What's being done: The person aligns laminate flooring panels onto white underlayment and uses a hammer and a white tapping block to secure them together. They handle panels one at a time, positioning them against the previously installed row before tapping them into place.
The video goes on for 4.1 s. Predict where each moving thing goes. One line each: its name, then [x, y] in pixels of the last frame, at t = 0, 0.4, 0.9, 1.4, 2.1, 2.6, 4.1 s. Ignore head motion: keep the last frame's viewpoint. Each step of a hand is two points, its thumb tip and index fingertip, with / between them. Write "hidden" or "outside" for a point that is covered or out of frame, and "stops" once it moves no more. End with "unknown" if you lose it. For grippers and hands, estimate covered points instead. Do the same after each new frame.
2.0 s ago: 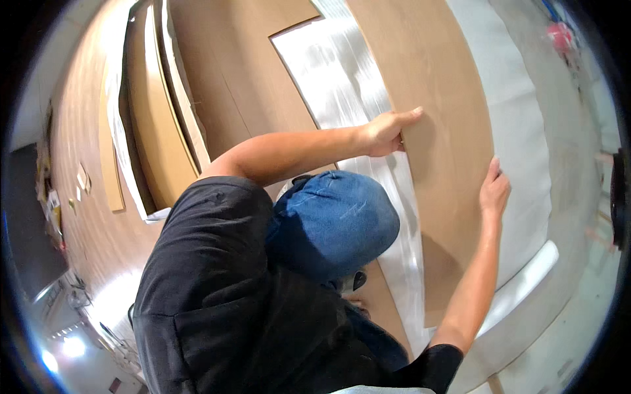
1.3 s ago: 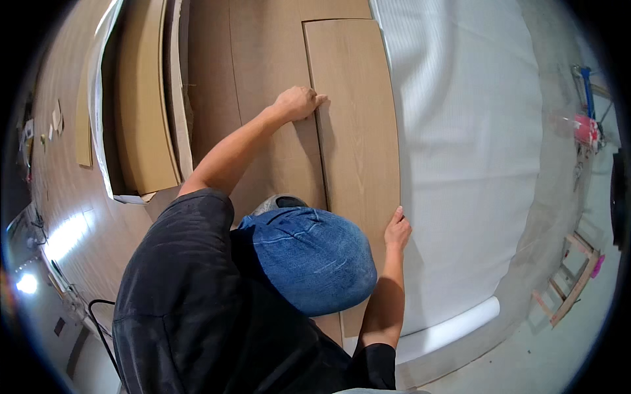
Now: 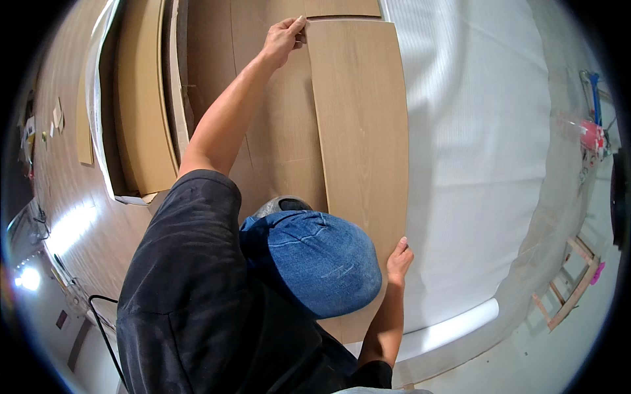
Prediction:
light wood laminate panel: [365, 158] [361, 159] [365, 173] [364, 177] [364, 164] [360, 150] [329, 173]
left hand: [303, 18]/[309, 28] [301, 19]/[308, 29] [306, 35]/[304, 46] [309, 37]/[315, 46] outside/[230, 7] [316, 86]/[304, 90] [377, 93]/[374, 85]
right hand: [403, 238]/[397, 247] [400, 238]/[394, 247] [399, 250]/[394, 255] [394, 257]/[383, 264] [398, 238]/[392, 246] [397, 205]/[392, 218] [382, 269]/[385, 272]

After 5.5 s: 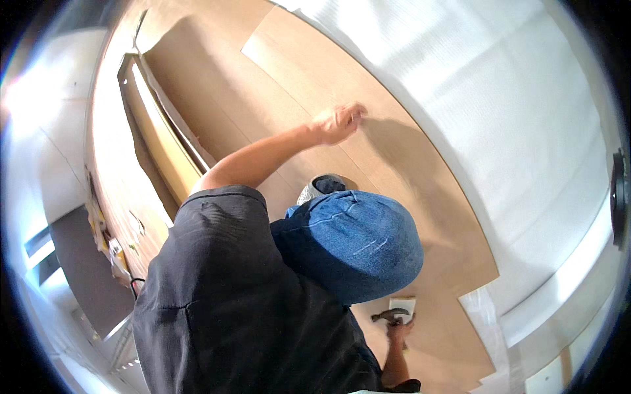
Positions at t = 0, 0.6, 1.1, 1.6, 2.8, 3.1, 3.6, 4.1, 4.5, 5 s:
claw hammer: [393, 319] [435, 221] [407, 113] [441, 75] [417, 1] [400, 12] outside outside [398, 5] [521, 155]
white tapping block: [402, 309] [429, 189] [351, 35] [353, 29] [347, 29] [345, 25] [342, 25] [341, 25] [346, 26] [478, 166]
left hand: [361, 120]/[366, 112] [415, 163]/[418, 150] [343, 4]/[346, 3] outside [341, 2]/[347, 5] [346, 3]/[348, 5] [345, 3]/[348, 4] [344, 5]/[347, 5] [340, 10]/[342, 4] [453, 166]/[465, 138]
right hand: [388, 322]/[397, 318] [423, 226]/[433, 218] [421, 138]/[432, 136] [464, 102]/[477, 105] [434, 18]/[454, 24] [423, 28]/[436, 25] [423, 15]/[436, 12] [411, 12]/[422, 7] [423, 34]/[433, 29] [541, 186]/[546, 183]

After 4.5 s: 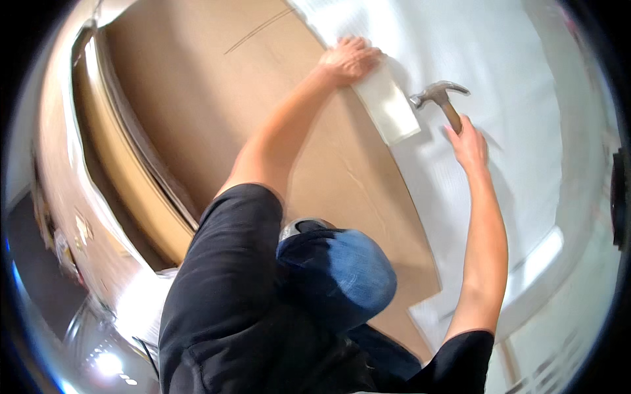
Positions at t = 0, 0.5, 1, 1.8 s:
claw hammer: [448, 107] [473, 234] [457, 235] [434, 235]
white tapping block: [385, 100] [433, 239] [431, 233] [433, 217]
left hand: [377, 64]/[378, 53] [424, 230]/[439, 210] [421, 230]/[439, 210] [294, 196]/[302, 182]
right hand: [448, 129]/[457, 123] [487, 255]/[492, 253] [479, 244]/[480, 241] [431, 246]/[440, 238]

